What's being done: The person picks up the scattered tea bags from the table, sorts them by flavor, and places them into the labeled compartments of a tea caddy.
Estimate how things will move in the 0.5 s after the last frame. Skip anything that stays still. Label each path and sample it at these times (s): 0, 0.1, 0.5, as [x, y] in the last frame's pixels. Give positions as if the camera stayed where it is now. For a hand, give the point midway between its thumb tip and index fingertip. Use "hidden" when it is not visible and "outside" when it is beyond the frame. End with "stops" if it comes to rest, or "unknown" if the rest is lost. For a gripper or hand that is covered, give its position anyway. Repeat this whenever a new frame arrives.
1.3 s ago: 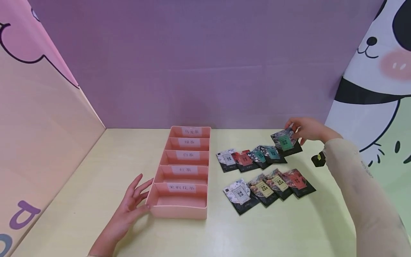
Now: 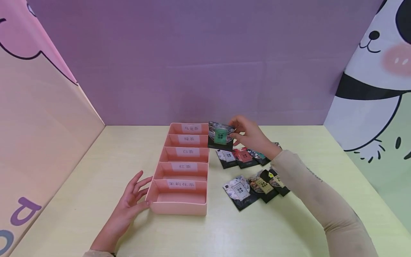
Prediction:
green and black tea bag: [221, 136] [219, 136] [211, 133]
right hand: [224, 131] [221, 131] [214, 129]

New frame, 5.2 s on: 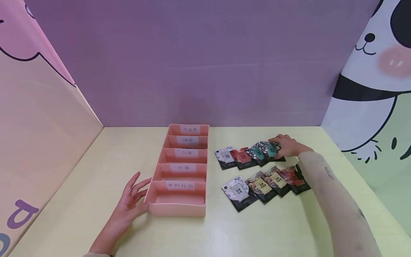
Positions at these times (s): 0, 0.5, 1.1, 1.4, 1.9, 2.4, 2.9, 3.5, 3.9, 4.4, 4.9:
teal and black tea bag: [272, 151] [274, 150] [277, 150] [275, 148] [263, 144] [244, 144] [223, 154] [199, 167] [189, 182] [189, 195] [184, 201]
right hand: [264, 148] [268, 143] [272, 141] [271, 139] [261, 136] [244, 135] [223, 144] [202, 158] [193, 176] [192, 194] [190, 203]

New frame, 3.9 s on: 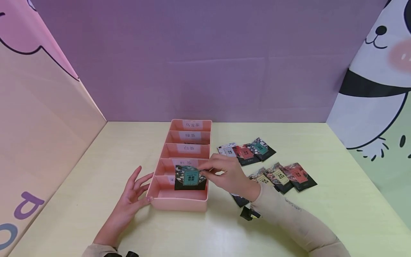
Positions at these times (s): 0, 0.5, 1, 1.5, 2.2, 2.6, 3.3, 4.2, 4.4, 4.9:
teal and black tea bag: [191, 178] [191, 190] [186, 196] [190, 196] stops
right hand: [195, 171] [193, 189] [192, 198] [201, 183] [233, 152] [245, 144] [249, 142] [254, 140] [256, 139] [253, 135]

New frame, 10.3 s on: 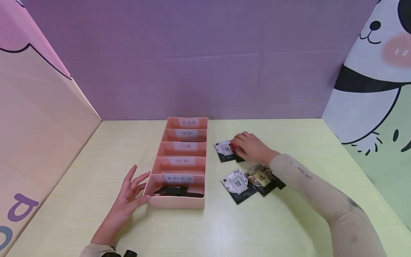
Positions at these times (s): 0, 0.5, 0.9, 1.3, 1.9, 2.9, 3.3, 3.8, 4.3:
red and black tea bag: [236, 149] [236, 149] [243, 151] [244, 151] [244, 154] [241, 149] [235, 146] [226, 146] [210, 148]
right hand: [227, 146] [234, 144] [234, 146] [236, 145] [240, 143] [239, 137] [234, 134] [227, 133] [212, 135]

